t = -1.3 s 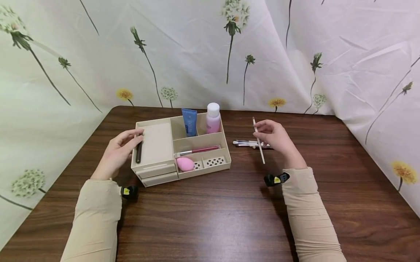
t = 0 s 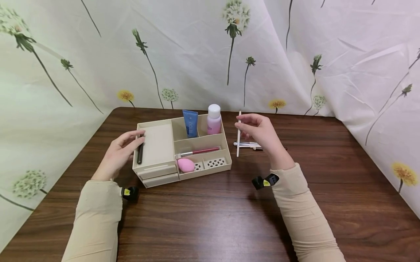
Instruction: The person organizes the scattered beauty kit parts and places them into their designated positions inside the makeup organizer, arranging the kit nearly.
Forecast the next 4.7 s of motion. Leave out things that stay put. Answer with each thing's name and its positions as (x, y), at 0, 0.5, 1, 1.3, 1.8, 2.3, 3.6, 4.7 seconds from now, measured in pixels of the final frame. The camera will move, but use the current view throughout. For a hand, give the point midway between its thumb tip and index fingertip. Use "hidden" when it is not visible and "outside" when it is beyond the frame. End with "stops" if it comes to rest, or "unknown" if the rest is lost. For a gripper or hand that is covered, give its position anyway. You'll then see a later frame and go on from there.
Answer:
thin white makeup brush: (239, 134) (229, 128) (213, 127) (203, 126) (187, 129) (174, 133) (159, 145) (156, 144)
right hand: (228, 122) (216, 115) (201, 114) (190, 114) (174, 117) (161, 124) (153, 126) (170, 124)

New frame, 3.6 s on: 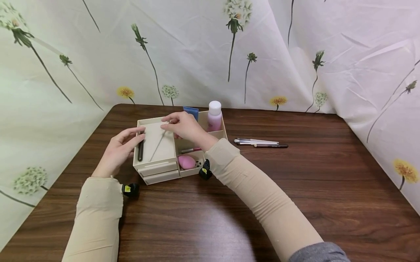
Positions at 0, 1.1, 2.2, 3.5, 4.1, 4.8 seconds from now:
right hand: (153, 124) (170, 121) (213, 125) (247, 129) (252, 139) (255, 145)

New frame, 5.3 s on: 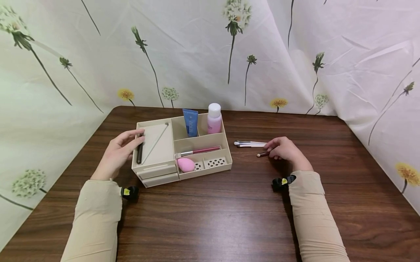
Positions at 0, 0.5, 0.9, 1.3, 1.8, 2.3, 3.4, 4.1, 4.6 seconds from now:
black makeup brush: (270, 153) (267, 154) (266, 151) (261, 147) (260, 142) (253, 140) (220, 145) (197, 138) (180, 137)
right hand: (259, 152) (255, 152) (251, 144) (250, 138) (250, 132) (244, 130) (210, 133) (187, 126) (170, 125)

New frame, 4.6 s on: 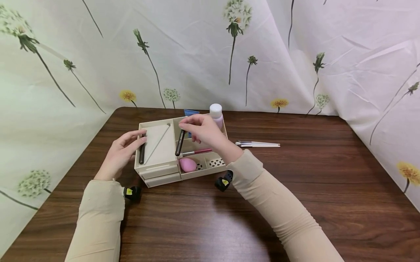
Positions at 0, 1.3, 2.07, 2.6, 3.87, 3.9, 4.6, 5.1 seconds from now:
black makeup brush: (182, 137) (167, 143) stops
right hand: (172, 126) (156, 132) (161, 133) (168, 134) (192, 139) (193, 139) (211, 132) (225, 126)

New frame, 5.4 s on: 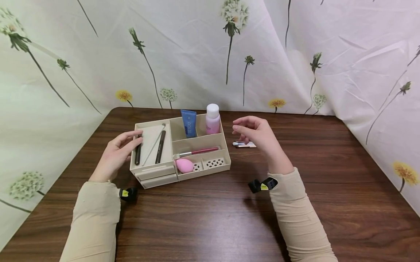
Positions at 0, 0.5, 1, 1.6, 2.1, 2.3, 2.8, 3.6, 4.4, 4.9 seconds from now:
right hand: (225, 126) (232, 126) (237, 128) (242, 135) (245, 141) (245, 142) (245, 147) (244, 149) (241, 144) (240, 140)

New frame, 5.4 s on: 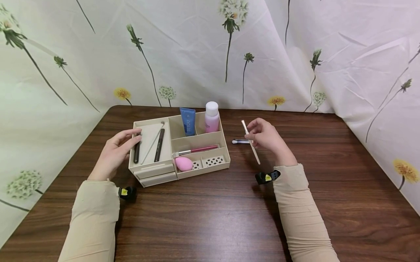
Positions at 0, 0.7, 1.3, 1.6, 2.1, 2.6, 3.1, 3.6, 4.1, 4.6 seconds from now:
white makeup brush with dark tip: (251, 142) (245, 134) (240, 135) (234, 136) (222, 135) (205, 134) (183, 133) (168, 134) (163, 138) (165, 142)
right hand: (238, 133) (233, 125) (228, 124) (223, 125) (212, 125) (195, 124) (173, 124) (157, 124) (151, 130) (149, 132)

